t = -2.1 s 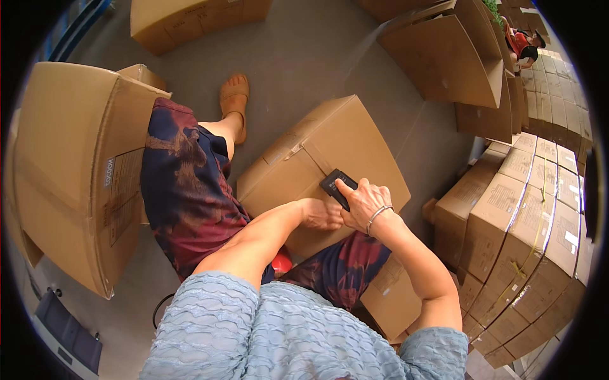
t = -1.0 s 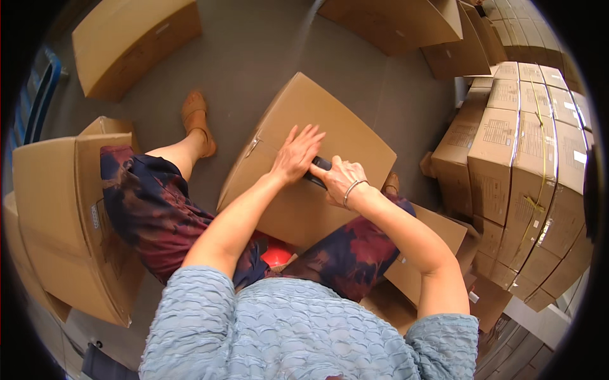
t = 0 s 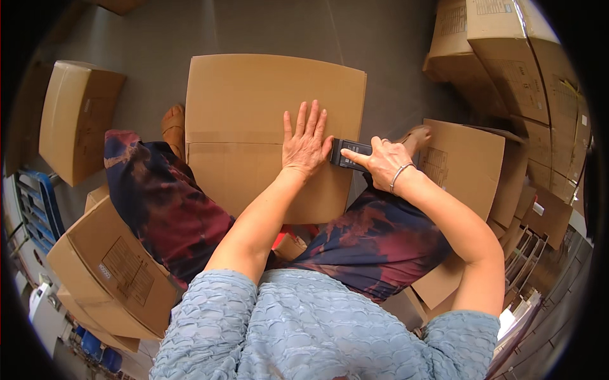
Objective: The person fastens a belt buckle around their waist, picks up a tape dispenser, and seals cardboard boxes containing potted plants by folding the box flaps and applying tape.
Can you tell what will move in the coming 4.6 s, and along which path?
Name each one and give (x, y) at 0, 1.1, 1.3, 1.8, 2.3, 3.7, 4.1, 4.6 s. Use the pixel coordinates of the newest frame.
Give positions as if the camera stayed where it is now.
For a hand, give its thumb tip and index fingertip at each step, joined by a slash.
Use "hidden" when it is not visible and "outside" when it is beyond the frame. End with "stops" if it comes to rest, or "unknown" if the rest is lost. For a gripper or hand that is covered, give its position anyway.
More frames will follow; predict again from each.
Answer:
black tape dispenser with tape roll: (352, 156) (356, 157) (375, 157) (400, 144) (327, 28) (368, 206) (409, 157) (419, 154)
closed cardboard box: (273, 141) (273, 138) (268, 136) (250, 125) hidden (274, 137) (275, 133) (314, 118)
left hand: (329, 140)/(322, 112) (347, 175)/(337, 169) (343, 176)/(327, 169) (338, 127)/(334, 116) unknown
right hand: (377, 172)/(347, 152) (367, 163)/(349, 158) (373, 167)/(366, 157) (403, 155)/(401, 145) (329, 24)/(336, 21) (370, 214)/(375, 200) (412, 168)/(423, 142) (420, 165)/(432, 137)

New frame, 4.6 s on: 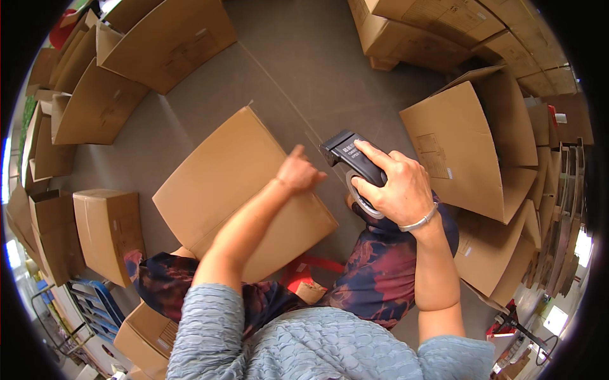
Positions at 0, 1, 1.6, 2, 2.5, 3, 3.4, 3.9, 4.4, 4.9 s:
black tape dispenser with tape roll: (357, 168) (340, 167) (327, 169) (309, 220) (311, 224) (265, 193) (267, 186) (265, 187) (311, 221) (359, 250)
closed cardboard box: (242, 195) (245, 201) (268, 178) (308, 147) (308, 147) (308, 147) (308, 147) (308, 147) (307, 149) (308, 153)
left hand: (323, 178)/(306, 180) (208, 192)/(189, 183) (225, 200)/(236, 206) (268, 184)/(294, 198) (296, 199)/(302, 203) (212, 140)/(209, 142) (231, 145)/(230, 154) (223, 142)/(214, 142) (264, 135)/(256, 117) (246, 133)/(236, 123)
right hand: (362, 179)/(364, 143) (346, 182)/(343, 145) (328, 175)/(332, 137) (320, 234)/(311, 203) (326, 243)/(312, 216) (277, 212)/(262, 183) (277, 207)/(264, 178) (275, 208)/(262, 178) (324, 247)/(308, 215) (365, 268)/(360, 243)

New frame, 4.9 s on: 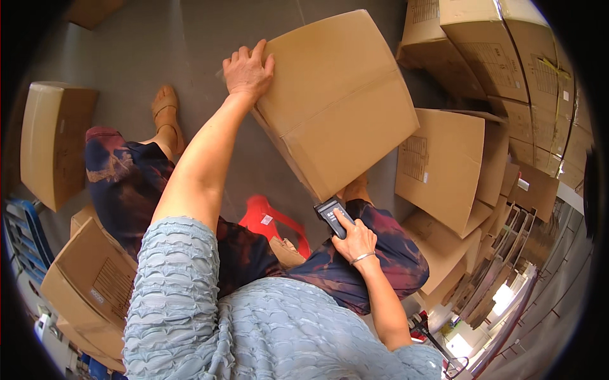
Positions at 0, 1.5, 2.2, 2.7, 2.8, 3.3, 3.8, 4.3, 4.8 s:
black tape dispenser with tape roll: (336, 218) (399, 166) (387, 169) (381, 170) (379, 170) (405, 160) (383, 135) (358, 212) (353, 286)
closed cardboard box: (325, 104) (328, 98) (324, 90) (326, 91) (327, 89) (327, 93) (342, 85) (377, 136) (395, 231)
left hand: (270, 57)/(262, 42) (317, 190)/(284, 162) (277, 177)/(267, 175) (276, 173)/(271, 162) (277, 171)/(271, 159) (268, 126)/(256, 117) (246, 100)/(247, 93) (309, 88)/(317, 76) (373, 192)/(376, 191)
right hand: (338, 237)/(338, 211) (404, 175)/(415, 144) (390, 179)/(399, 145) (385, 178)/(393, 143) (384, 180)/(392, 145) (413, 175)/(418, 148) (389, 141)/(388, 133) (362, 221)/(361, 214) (350, 297)/(351, 284)

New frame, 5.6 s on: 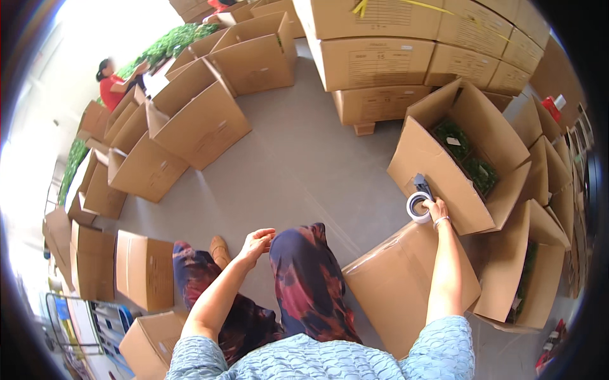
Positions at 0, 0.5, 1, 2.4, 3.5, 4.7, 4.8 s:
black tape dispenser with tape roll: (421, 199) (441, 236) outside (481, 212) (386, 173) (304, 211) (305, 210)
closed cardboard box: (409, 285) (408, 304) outside hidden hidden hidden hidden
cardboard box of potted plants: (460, 160) (460, 160) (460, 160) (457, 161) (257, 242) (285, 231) (286, 230)
left hand: (274, 233)/(276, 229) (275, 242)/(278, 239) (282, 239)/(288, 240) (401, 178)/(404, 176) (191, 247)/(182, 233) (286, 250)/(279, 225) (286, 249)/(280, 225)
right hand: (424, 202)/(429, 200) (443, 242)/(449, 243) outside (476, 231)/(479, 207) (389, 178)/(387, 175) (302, 220)/(313, 222) (304, 219)/(314, 221)

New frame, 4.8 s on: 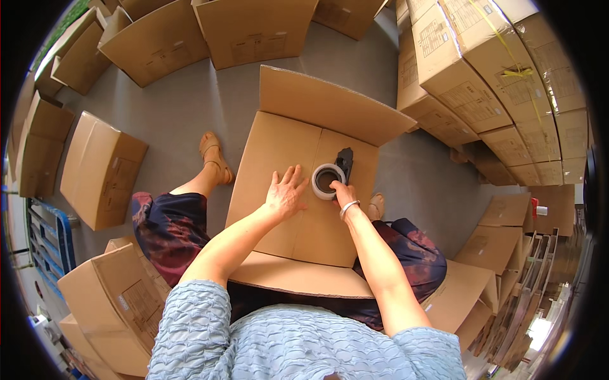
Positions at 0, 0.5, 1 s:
black tape dispenser with tape roll: (333, 174) (378, 82) (337, 129)
cardboard box of potted plants: (307, 185) (301, 185) (296, 204)
right hand: (331, 183)/(335, 188) (378, 90)/(374, 90) (342, 134)/(340, 134)

